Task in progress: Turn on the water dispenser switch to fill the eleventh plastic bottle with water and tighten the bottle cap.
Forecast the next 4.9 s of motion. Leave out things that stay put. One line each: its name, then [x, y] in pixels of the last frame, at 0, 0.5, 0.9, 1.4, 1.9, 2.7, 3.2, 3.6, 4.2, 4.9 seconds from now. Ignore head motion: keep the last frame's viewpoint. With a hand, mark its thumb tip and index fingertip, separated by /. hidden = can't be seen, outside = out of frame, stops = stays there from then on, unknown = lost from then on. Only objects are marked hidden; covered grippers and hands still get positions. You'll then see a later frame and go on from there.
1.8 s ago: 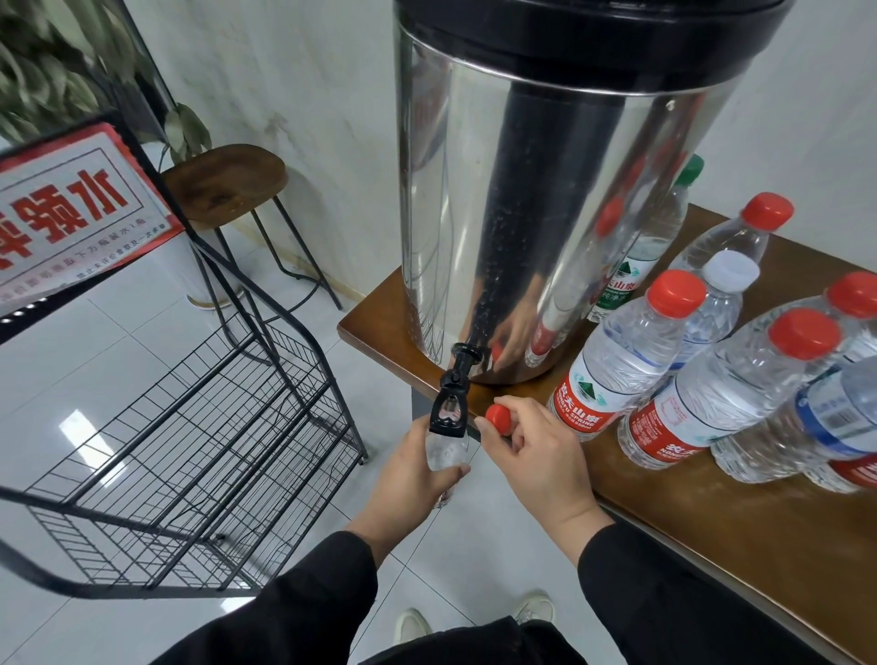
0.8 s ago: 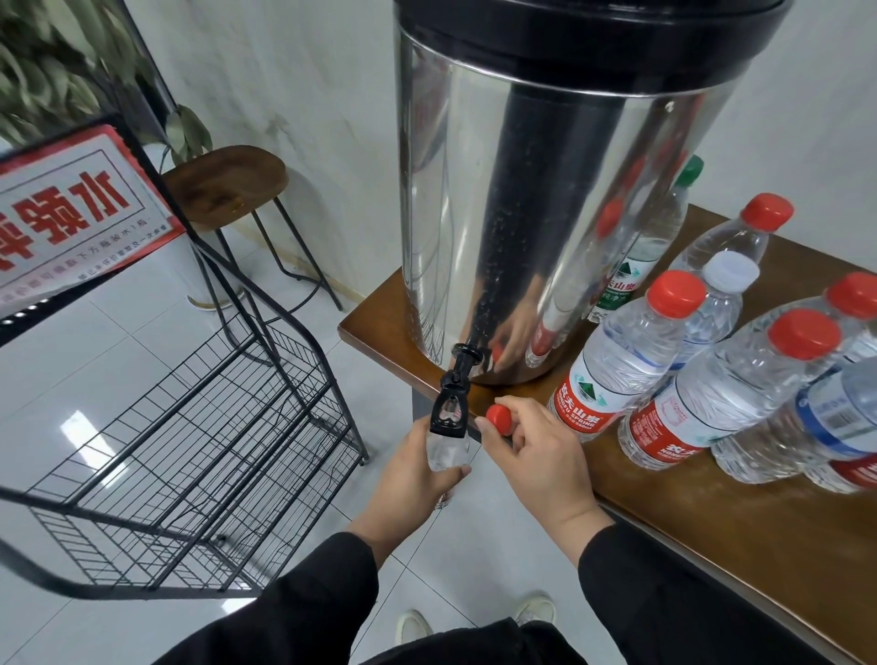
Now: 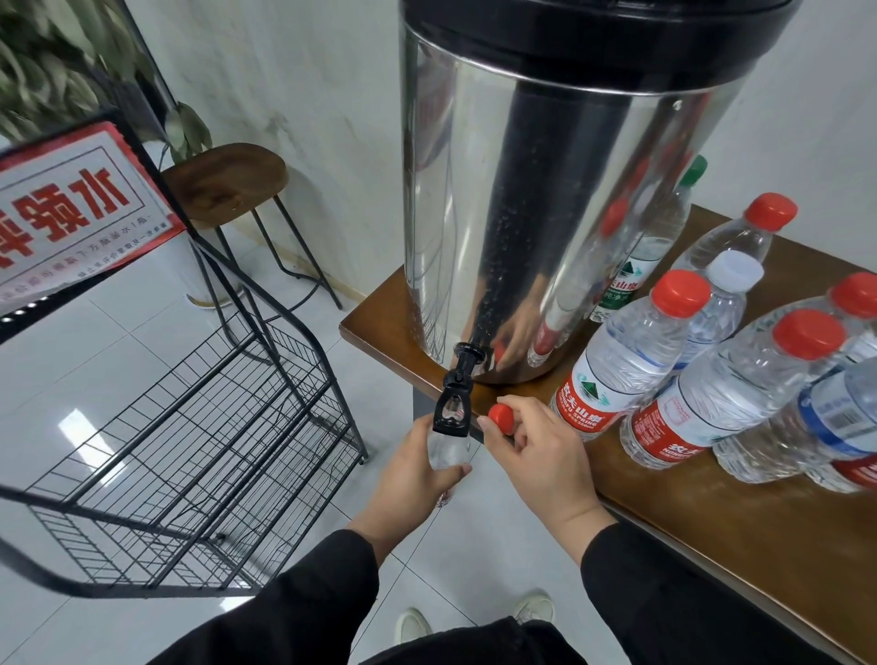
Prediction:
red bottle cap: [502, 417] [504, 416] [509, 412] [512, 410] [552, 388] [514, 405] [500, 426] [497, 425] stops
right hand: [481, 423]/[495, 407] [485, 422]/[498, 400] [489, 420]/[496, 390] [497, 414]/[499, 389] [529, 369]/[520, 390] [472, 393]/[458, 360] [446, 448]/[437, 385] stops

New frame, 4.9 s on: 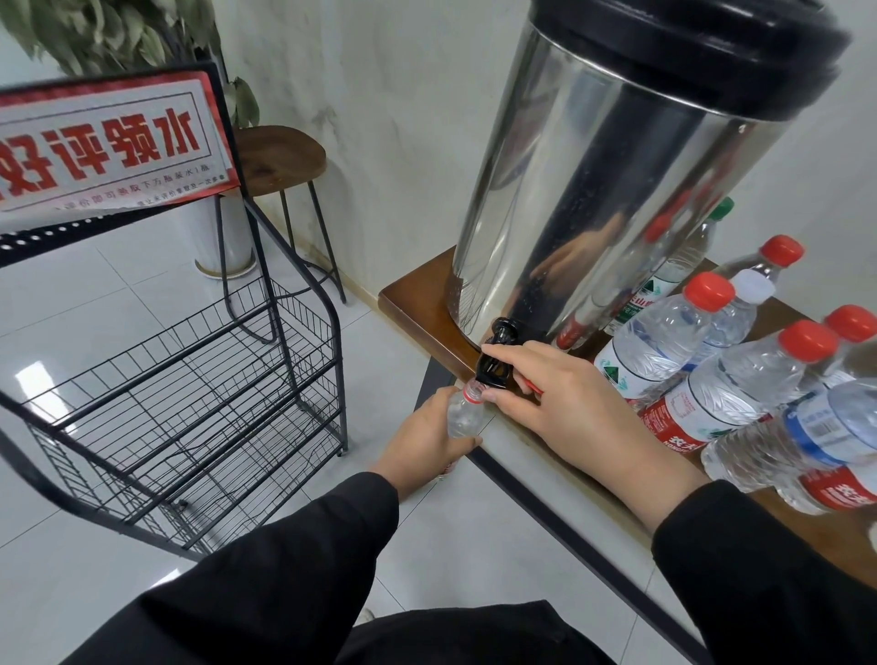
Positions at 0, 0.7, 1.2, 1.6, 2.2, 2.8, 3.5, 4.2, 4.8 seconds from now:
clear plastic bottle with red label: [465, 420] [465, 421] [466, 420] [467, 419] [466, 420] [465, 419] [475, 440] [723, 581] outside
red bottle cap: [529, 384] [522, 384] [520, 383] [521, 383] [520, 386] [544, 393] [572, 401] outside outside
black dispenser tap lever: [493, 370] [492, 371] [493, 371] [493, 370] [494, 369] [507, 327] stops
left hand: [483, 436]/[465, 390] [484, 437]/[464, 390] [485, 436]/[464, 389] [485, 435]/[464, 388] [486, 436]/[464, 389] [485, 436]/[465, 392] [503, 459]/[486, 409] [776, 612]/[735, 487] outside
right hand: [485, 391]/[480, 341] [484, 395]/[479, 346] [486, 390]/[480, 341] [487, 389]/[480, 339] [486, 385]/[480, 337] [519, 311]/[506, 325] [544, 412]/[541, 390] [844, 598]/[811, 521] outside

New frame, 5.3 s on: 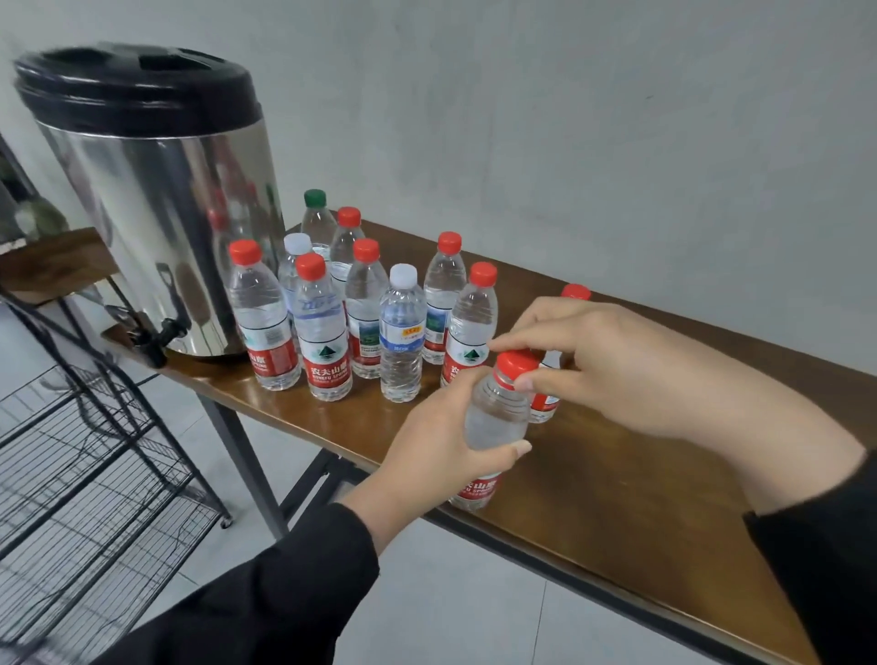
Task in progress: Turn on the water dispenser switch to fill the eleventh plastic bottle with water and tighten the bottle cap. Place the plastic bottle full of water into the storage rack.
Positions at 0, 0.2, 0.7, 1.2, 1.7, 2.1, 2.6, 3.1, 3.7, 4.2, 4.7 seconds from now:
clear plastic bottle with red label: [492, 432] [491, 426] [493, 420] [494, 420] [491, 421] [487, 418] [485, 418] [476, 417] [235, 468] outside outside
red bottle cap: [517, 366] [510, 361] [507, 355] [507, 358] [507, 361] [504, 359] [502, 362] [486, 357] [187, 382] outside outside
red-capped bottle with red picture label: [554, 359] [554, 359] [554, 359] [554, 359] [554, 359] [554, 359] [554, 359] [550, 355] [360, 399] [23, 448] outside
left hand: [528, 443]/[507, 375] [525, 435]/[503, 369] [526, 428]/[502, 370] [522, 431]/[499, 370] [522, 436]/[493, 368] [520, 431]/[492, 370] [523, 432]/[481, 351] [517, 424]/[466, 358] [271, 449]/[205, 406] outside outside
right hand: [510, 379]/[480, 347] [500, 373]/[477, 342] [480, 368]/[506, 356] [486, 370]/[497, 356] [477, 359]/[512, 355] [474, 360]/[500, 343] [582, 341]/[616, 305] [543, 323]/[554, 309] [331, 348]/[329, 337] outside outside

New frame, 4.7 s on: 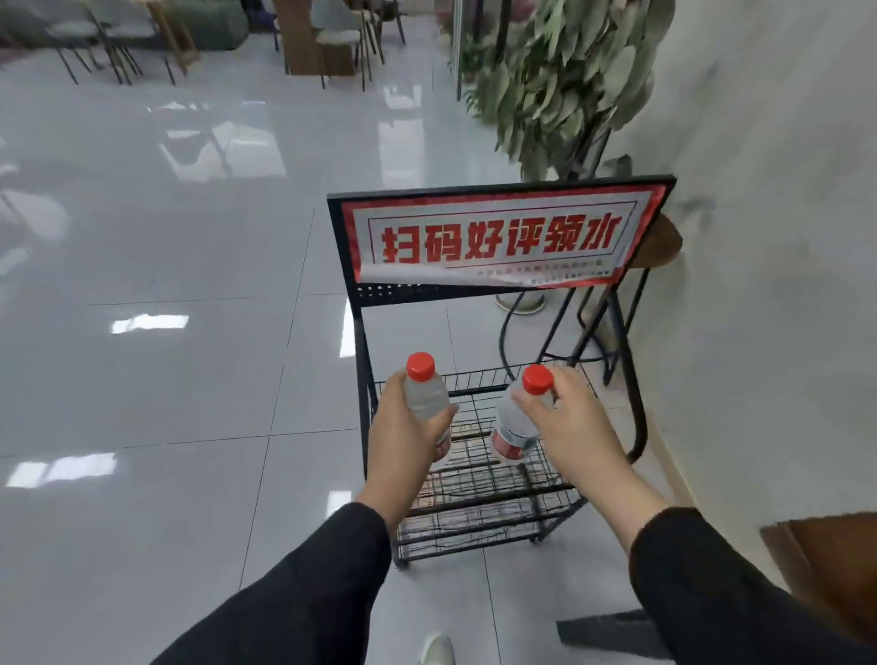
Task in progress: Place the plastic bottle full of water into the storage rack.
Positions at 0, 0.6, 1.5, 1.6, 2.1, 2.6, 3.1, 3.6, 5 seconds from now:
clear plastic bottle with red label: [429, 409] [401, 370] [398, 383] stops
red bottle cap: [421, 365] [393, 350] [392, 365] stops
red-capped bottle with red picture label: [521, 415] [452, 372] [423, 376] stops
left hand: [459, 407]/[422, 373] [414, 358]/[401, 353] [408, 370]/[392, 348] [409, 365]/[389, 346] [404, 366]/[389, 339] [485, 363]/[477, 348] outside unknown
right hand: [517, 386]/[523, 395] [450, 354]/[453, 348] [418, 362]/[421, 355] [417, 360]/[418, 351] [423, 361]/[429, 339] [528, 357]/[542, 340] unknown

